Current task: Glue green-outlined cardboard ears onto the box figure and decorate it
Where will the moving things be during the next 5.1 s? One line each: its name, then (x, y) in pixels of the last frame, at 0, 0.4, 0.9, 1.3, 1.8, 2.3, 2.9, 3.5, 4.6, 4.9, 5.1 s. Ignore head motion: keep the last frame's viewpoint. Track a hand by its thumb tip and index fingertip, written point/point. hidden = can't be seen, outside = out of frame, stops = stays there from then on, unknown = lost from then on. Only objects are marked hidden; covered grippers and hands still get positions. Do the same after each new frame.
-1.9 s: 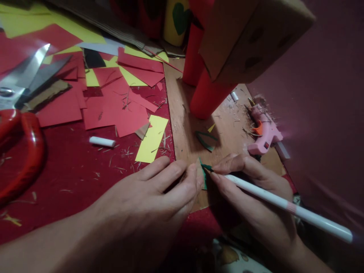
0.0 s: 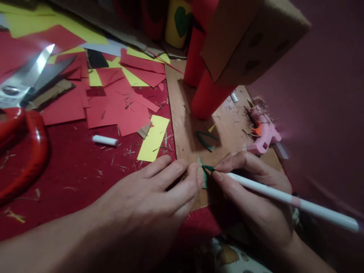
white marker with pink band: (282, 197) (276, 194) (272, 191) (270, 187) (276, 182) (280, 191) (280, 195) (264, 200) (262, 196) (263, 199) (264, 195)
left hand: (180, 195)/(200, 182) (183, 196)/(200, 182) (181, 197)/(199, 182) (183, 200)/(201, 184) (184, 197)/(201, 183) (171, 197)/(201, 181) (182, 214)/(203, 195) (184, 211)/(198, 191) (195, 214)/(202, 190) stops
right hand: (215, 171)/(219, 179) (213, 170)/(217, 178) (211, 166)/(214, 174) (211, 164)/(214, 172) (212, 161)/(218, 166) (219, 164)/(225, 165) (221, 165)/(225, 169) (212, 170)/(213, 173) stops

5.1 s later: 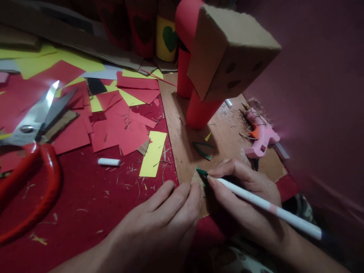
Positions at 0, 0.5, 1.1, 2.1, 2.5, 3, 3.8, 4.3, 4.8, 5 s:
white marker with pink band: (260, 203) (259, 203) (261, 206) (260, 204) (260, 205) (262, 204) (264, 192) (265, 196) stops

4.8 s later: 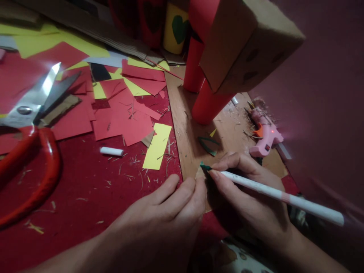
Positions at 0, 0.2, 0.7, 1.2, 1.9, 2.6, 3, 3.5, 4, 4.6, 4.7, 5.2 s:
white marker with pink band: (272, 193) (272, 193) (272, 195) (274, 195) (274, 197) (282, 192) (282, 183) (277, 188) (276, 187) stops
left hand: (201, 227)/(208, 194) (198, 225)/(207, 192) (196, 226)/(208, 192) (199, 228)/(209, 193) (195, 220)/(209, 193) (201, 227)/(208, 194) (193, 222)/(209, 193) (196, 224)/(210, 192) (198, 227)/(210, 192) (198, 225)/(211, 189) (199, 225)/(211, 190) (197, 230)/(210, 193)
right hand: (212, 172)/(214, 177) (212, 170)/(213, 175) (213, 171)/(213, 176) (211, 173)/(214, 179) (211, 175)/(214, 184) (215, 175)/(218, 181) (217, 172)/(221, 178) (212, 174)/(217, 183) (212, 174)/(218, 183) (213, 174)/(215, 178) stops

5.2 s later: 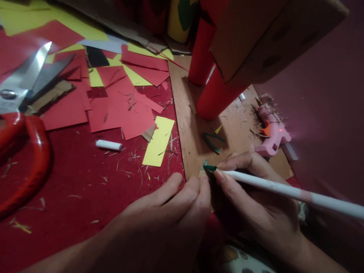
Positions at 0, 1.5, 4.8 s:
left hand: (199, 232)/(213, 193) (199, 237)/(210, 202) (208, 243)/(219, 199)
right hand: (218, 174)/(221, 179) (220, 174)/(224, 179) (221, 168)/(225, 177)

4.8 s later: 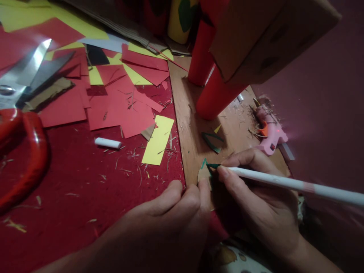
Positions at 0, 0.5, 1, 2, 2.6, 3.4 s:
white marker with pink band: (291, 184) (294, 184) (299, 191) (329, 218) (298, 191) (302, 250)
green-outlined cardboard ear: (204, 174) (205, 175) (206, 175) (212, 189) stops
right hand: (220, 166)/(224, 176) (223, 167)/(226, 170) (225, 168)/(229, 169) (257, 178)/(254, 179) (265, 169)/(246, 166) (240, 219)/(238, 222)

